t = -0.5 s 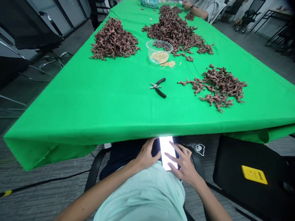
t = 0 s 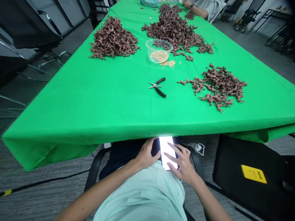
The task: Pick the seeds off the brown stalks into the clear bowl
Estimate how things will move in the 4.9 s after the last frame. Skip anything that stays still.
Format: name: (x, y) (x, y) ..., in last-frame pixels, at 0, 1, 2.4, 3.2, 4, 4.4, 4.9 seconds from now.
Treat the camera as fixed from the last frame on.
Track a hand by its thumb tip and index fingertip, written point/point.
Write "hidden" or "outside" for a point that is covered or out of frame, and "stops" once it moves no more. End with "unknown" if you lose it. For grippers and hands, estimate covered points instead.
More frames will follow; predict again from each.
right hand: (170, 162)/(165, 155) (173, 157)/(169, 148) (171, 160)/(164, 154) (171, 159)/(165, 154) (170, 162)/(172, 142) (169, 168)/(175, 140) (172, 158)/(174, 140)

